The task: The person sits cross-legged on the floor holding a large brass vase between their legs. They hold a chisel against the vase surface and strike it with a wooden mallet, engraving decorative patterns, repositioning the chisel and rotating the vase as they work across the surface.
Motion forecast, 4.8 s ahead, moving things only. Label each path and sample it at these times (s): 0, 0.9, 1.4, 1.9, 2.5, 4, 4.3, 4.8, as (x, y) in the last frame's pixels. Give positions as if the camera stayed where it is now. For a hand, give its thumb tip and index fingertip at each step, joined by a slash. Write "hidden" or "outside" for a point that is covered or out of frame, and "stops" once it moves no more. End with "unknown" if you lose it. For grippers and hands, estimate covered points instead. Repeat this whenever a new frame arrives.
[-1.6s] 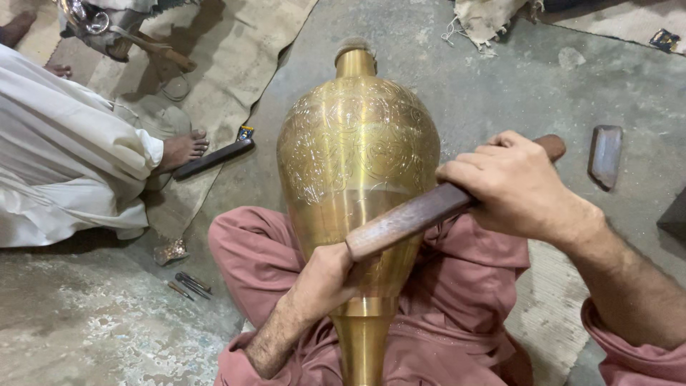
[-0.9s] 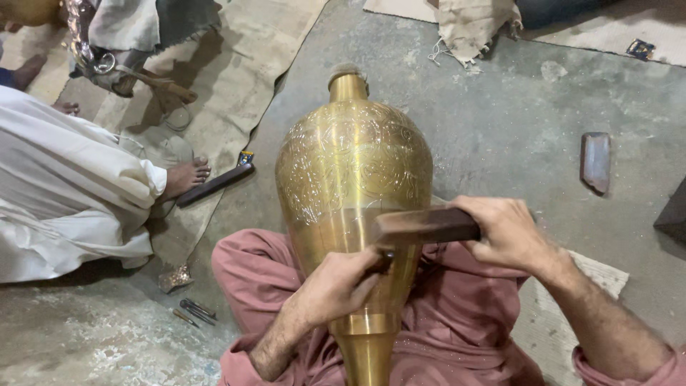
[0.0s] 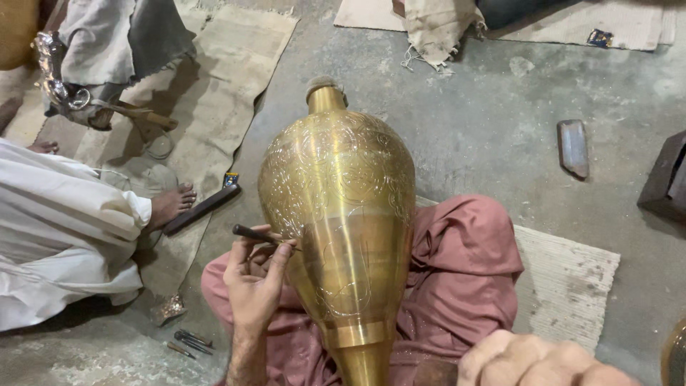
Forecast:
flat wooden mallet stick: (439, 374) (533, 272) (438, 206) (480, 186) (490, 194) (435, 219) (438, 202) (443, 238)
small dark metal chisel: (263, 236) (345, 192) (377, 182) (272, 166) (223, 279) (362, 270) (366, 262) (378, 267)
left hand: (285, 249)/(269, 228) (352, 212)/(349, 189) (370, 203)/(377, 174) (290, 191)/(280, 166) (239, 270)/(226, 266) (354, 286)/(356, 255) (363, 281)/(362, 247) (372, 283)/(381, 254)
right hand: outside (464, 264)/(486, 250) (449, 239)/(458, 213) (456, 227)/(461, 212) (457, 214)/(465, 212) (431, 221)/(424, 206) (447, 224)/(433, 204) (449, 249)/(452, 228)

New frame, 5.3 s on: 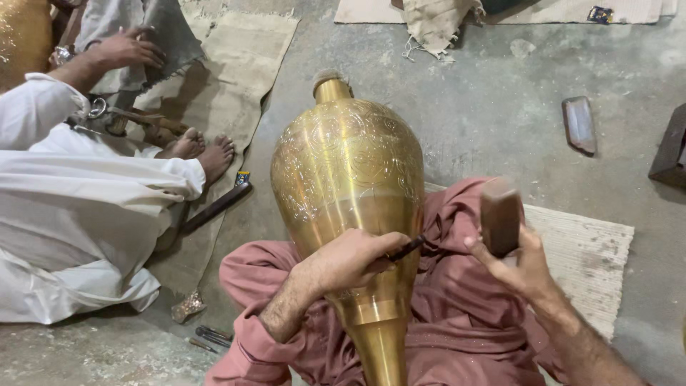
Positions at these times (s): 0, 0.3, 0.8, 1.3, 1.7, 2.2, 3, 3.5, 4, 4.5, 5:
large engraved brass vase: (350, 209) (350, 209) (350, 209) (350, 209) (350, 209) (360, 207) (375, 195) (353, 206) stops
flat wooden mallet stick: (501, 223) (462, 243) (518, 231) (521, 227) (493, 204) (466, 179) (487, 163) (456, 179) (528, 199) (539, 182) (526, 206)
small dark metal chisel: (401, 252) (413, 258) (243, 274) (287, 230) (272, 196) (293, 179) (293, 173) (294, 169) (256, 233) (280, 258) (366, 248)
left hand: (388, 270)/(408, 242) (384, 264)/(415, 243) (260, 273)/(245, 260) (303, 239)/(291, 225) (276, 188)/(284, 186) (295, 166)/(305, 167) (319, 152)/(329, 155) (299, 148)/(311, 150) (257, 233)/(260, 219) (293, 266)/(289, 256) (368, 267)/(365, 242)
right hand: (474, 247)/(477, 235) (463, 252)/(469, 237) (495, 233)/(498, 222) (490, 228)/(498, 222) (466, 198)/(461, 197) (443, 164)/(432, 167) (460, 144)/(444, 150) (434, 162)/(419, 168) (497, 206)/(504, 199) (504, 196)/(515, 190) (498, 246)/(510, 233)

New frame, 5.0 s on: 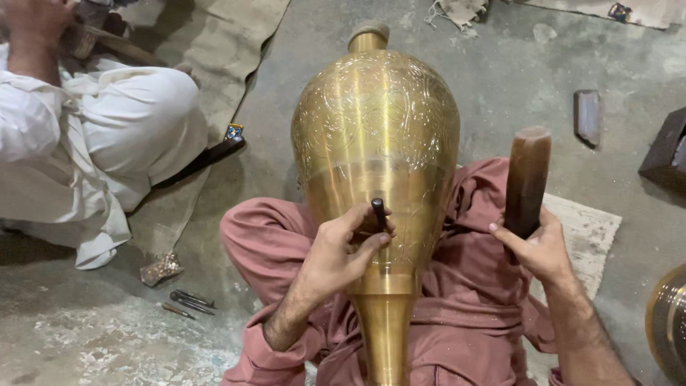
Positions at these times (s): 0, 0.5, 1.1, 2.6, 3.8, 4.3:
flat wooden mallet stick: (525, 191) (458, 206) (417, 205) (448, 175) (474, 176) (472, 215)
small dark metal chisel: (381, 218) (360, 229) (362, 241) (377, 224) (396, 221) (409, 229)
left hand: (381, 236)/(381, 211) (377, 239)/(363, 222) (369, 244)/(345, 230) (376, 238)/(368, 203) (386, 241)/(399, 209) (391, 245)/(416, 217)
right hand: (494, 228)/(505, 216) (483, 223)/(485, 192) (444, 202)/(440, 175) (459, 177)/(446, 158) (466, 205)/(469, 186) (483, 226)/(488, 208)

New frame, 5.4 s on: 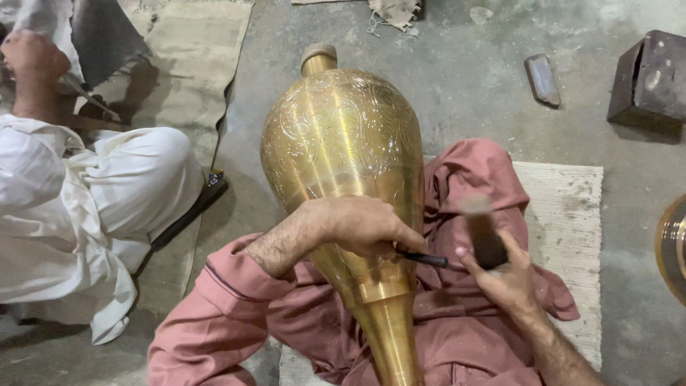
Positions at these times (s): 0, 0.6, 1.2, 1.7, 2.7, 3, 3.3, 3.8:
flat wooden mallet stick: (486, 238) (499, 264) (521, 232) (469, 230) (493, 181) (485, 175) (464, 199) (519, 205)
small dark metal chisel: (418, 257) (418, 254) (407, 240) (399, 235) (387, 226) (385, 225) (385, 234) (397, 241)
left hand: (387, 257)/(431, 250) (383, 270)/(430, 247) (371, 241)/(415, 231) (371, 247)/(409, 226) (375, 246)/(389, 218) (375, 247)/(387, 218) (375, 250)/(392, 222) (363, 265)/(401, 235)
right hand: (463, 254)/(476, 239) (473, 249)/(489, 238) (473, 243)/(484, 224) (478, 232)/(486, 223) (477, 199)/(481, 186) (479, 197)/(477, 177) (482, 201)/(478, 178) (485, 206)/(493, 190)

